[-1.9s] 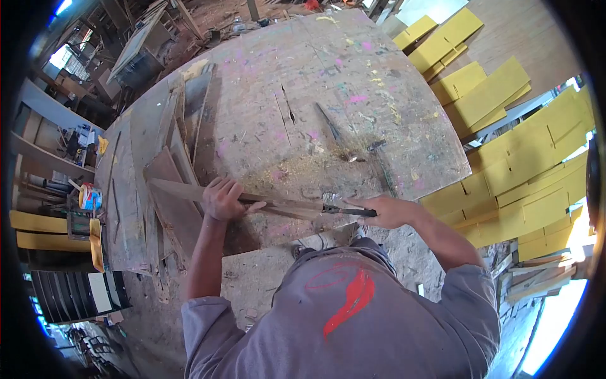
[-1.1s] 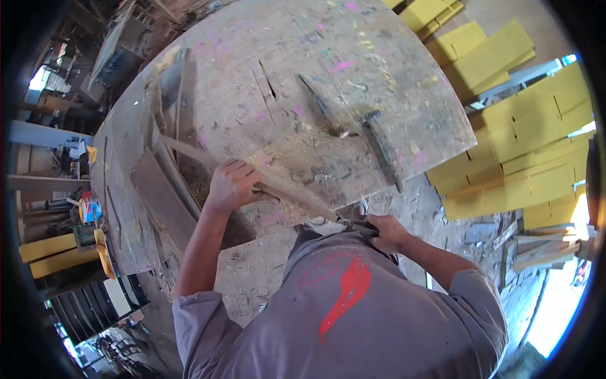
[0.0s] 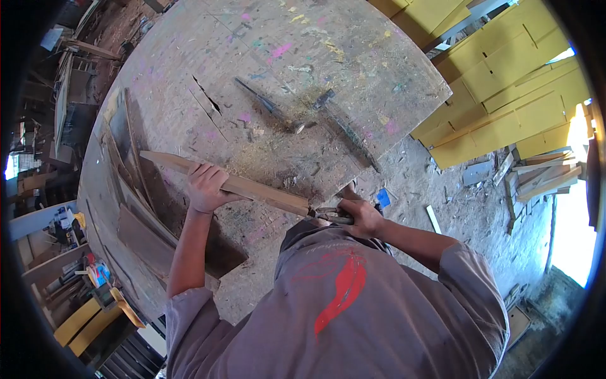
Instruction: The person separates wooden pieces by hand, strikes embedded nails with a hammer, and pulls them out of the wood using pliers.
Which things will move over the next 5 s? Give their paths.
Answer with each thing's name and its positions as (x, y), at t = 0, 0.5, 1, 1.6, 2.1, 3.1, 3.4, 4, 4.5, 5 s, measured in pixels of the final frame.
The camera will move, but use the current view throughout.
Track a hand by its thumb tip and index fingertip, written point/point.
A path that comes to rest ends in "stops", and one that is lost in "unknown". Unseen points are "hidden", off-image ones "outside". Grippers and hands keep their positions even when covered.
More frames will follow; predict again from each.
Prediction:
wooden board with two keyhole slots: (235, 184) (230, 193) (226, 193) (157, 217) (92, 246) (174, 209) (169, 206) (134, 225) (135, 232) (131, 234)
dark metal pliers: (333, 215) (334, 233) (347, 213) (323, 225) (318, 241) (304, 199) (289, 215) stops
ball-peen hammer: (344, 126) (344, 126) (344, 126) (344, 126) (344, 126) (344, 126) (344, 126) (327, 101) (303, 286) (263, 272)
left hand: (249, 195)/(222, 182) (241, 202)/(224, 190) (218, 214)/(219, 192) (161, 232)/(153, 221) (93, 268)/(84, 238) (134, 236)/(138, 212) (119, 227)/(143, 226) (75, 229)/(92, 196) stops
right hand: (342, 223)/(341, 211) (340, 228)/(337, 215) (354, 212)/(350, 189) (343, 202)/(344, 196) (341, 208)/(343, 204) (333, 177)/(328, 151) (330, 161)/(328, 140) (351, 166)/(351, 147) (314, 337)/(298, 298) (293, 311)/(274, 286)

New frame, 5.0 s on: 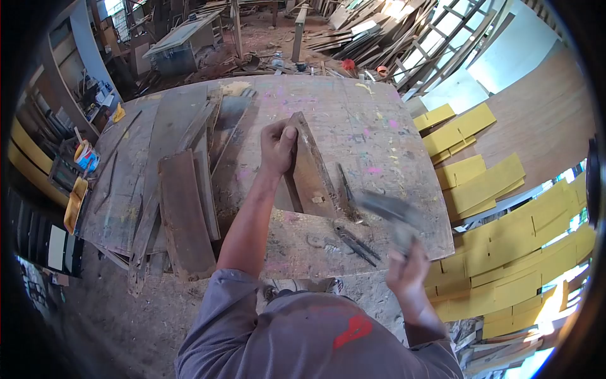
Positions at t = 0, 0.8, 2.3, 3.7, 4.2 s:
wooden board with two keyhole slots: (307, 172) (312, 182) (313, 190) (321, 196) (315, 177)
ball-peen hammer: (400, 227) (396, 183) (415, 212) (390, 174) (392, 208)
left hand: (293, 127)/(301, 132) (304, 140)/(305, 150) (297, 133)/(307, 154) (304, 138)/(315, 158) (306, 136)/(294, 152)
right hand: (405, 247)/(409, 229) (393, 217)/(402, 198) (397, 221)/(404, 204) (390, 210)/(401, 188) (395, 228)/(400, 220)

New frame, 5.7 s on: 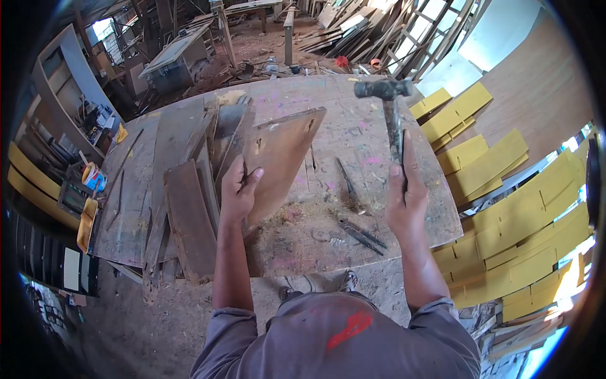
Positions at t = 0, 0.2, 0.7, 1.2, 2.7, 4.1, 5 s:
wooden board with two keyhole slots: (278, 163) (274, 161) (275, 172) (280, 174) (282, 174) stops
ball-peen hammer: (391, 121) (331, 167) (409, 126) (349, 143) (300, 152) (353, 125) (341, 127)
right hand: (388, 168)/(398, 139) (355, 193)/(351, 168) (413, 178)/(418, 150) (382, 177)/(374, 146) (341, 185)/(327, 147) (403, 153)/(383, 121) (380, 153)/(369, 114)

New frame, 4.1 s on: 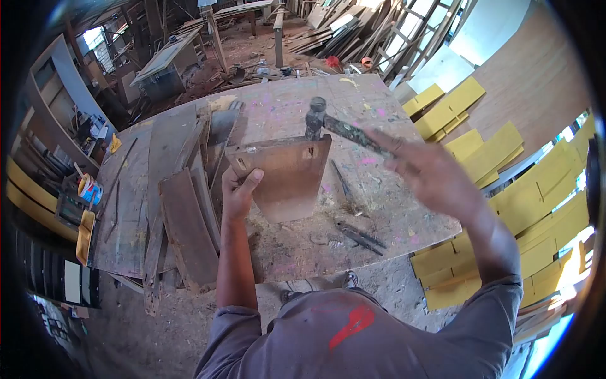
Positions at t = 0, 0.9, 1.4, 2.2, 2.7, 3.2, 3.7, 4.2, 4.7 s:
wooden board with two keyhole slots: (284, 178) (279, 178) (248, 179) (262, 176) (273, 167) (274, 166) (278, 167) stops
ball-peen hammer: (347, 131) (336, 135) (314, 191) (332, 157) (345, 125) (309, 79) (301, 118) (235, 125) (321, 110)
left hand: (259, 171)/(260, 162) (250, 172)/(252, 166) (218, 157)/(238, 163) (219, 146)/(235, 159) (229, 137)/(244, 146) (231, 137)/(244, 149) (236, 136)/(249, 146) (250, 139)/(253, 150) (235, 135)/(230, 125)
right hand: (399, 157)/(378, 126) (375, 158)/(363, 119) (353, 190)/(341, 194) (341, 187)/(332, 171) (375, 157)/(372, 127) (356, 139)/(338, 95) (360, 140)/(342, 105) (295, 124)/(274, 91) (348, 135)/(341, 100)

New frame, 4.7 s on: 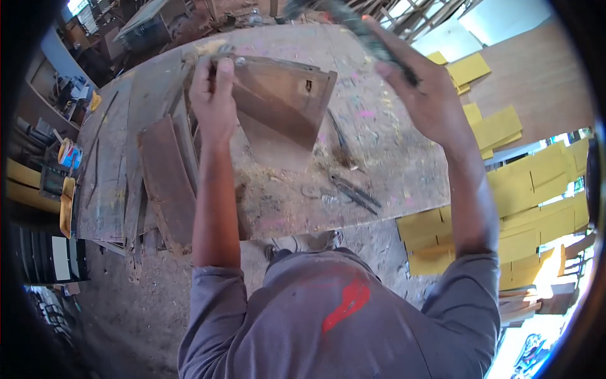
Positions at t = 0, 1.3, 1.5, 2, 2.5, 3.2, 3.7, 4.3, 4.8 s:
wooden board with two keyhole slots: (279, 109) (305, 110) (291, 91) (250, 101) (276, 87) (282, 78) (283, 82) (279, 83) (278, 86)
ball-peen hammer: (358, 28) hidden hidden (371, 130) (371, 130) (394, 136) outside outside outside
small metal nail: hidden (371, 141) (362, 96) (283, 35) (311, 36) (314, 42) stops
left hand: (228, 64)/(222, 54) (261, 75)/(262, 62) (281, 60)/(282, 52) (279, 47)/(282, 39) (303, 36)/(303, 33) (308, 41)/(305, 37) (306, 44)/(303, 40) (306, 46)/(300, 40) (304, 50)/(301, 43)
right hand: (379, 70)/(372, 29) (377, 145)/(379, 138) (371, 102)/(375, 91) (307, 41)/(295, 29) (371, 114)/(374, 104) (399, 163)/(407, 159) (409, 38)/(405, 12) (404, 45)/(397, 19) (403, 58)/(399, 32)

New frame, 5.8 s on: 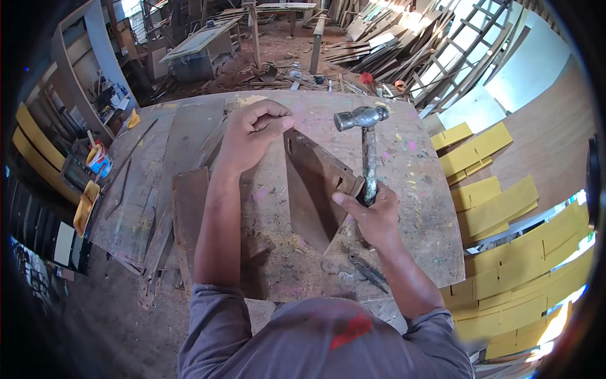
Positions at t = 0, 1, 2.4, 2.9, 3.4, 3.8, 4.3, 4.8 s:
wooden board with two keyhole slots: (317, 189) (314, 192) (307, 198) (309, 193) (310, 194) (313, 191) (341, 185) (320, 175)
ball-peen hammer: (368, 150) (290, 139) (249, 170) (287, 160) (273, 156) (290, 154) (351, 162) (440, 228)
small metal nail: (293, 123) (287, 131) (286, 135) (256, 124) (280, 159) (263, 173) hidden hidden
left hand: (292, 123)/(292, 122) (286, 130)/(281, 125) (281, 138)/(280, 135) (253, 124)/(251, 117) (283, 163)/(282, 156) (268, 179)/(263, 169) (315, 207)/(312, 193) (283, 163)/(296, 160)
right hand: (341, 196)/(347, 190) (377, 145)/(378, 125) (348, 151)/(354, 133) (344, 155)/(359, 155) (345, 153)/(359, 152) (347, 152)/(361, 154) (388, 156)/(398, 162) (423, 248)/(424, 250)

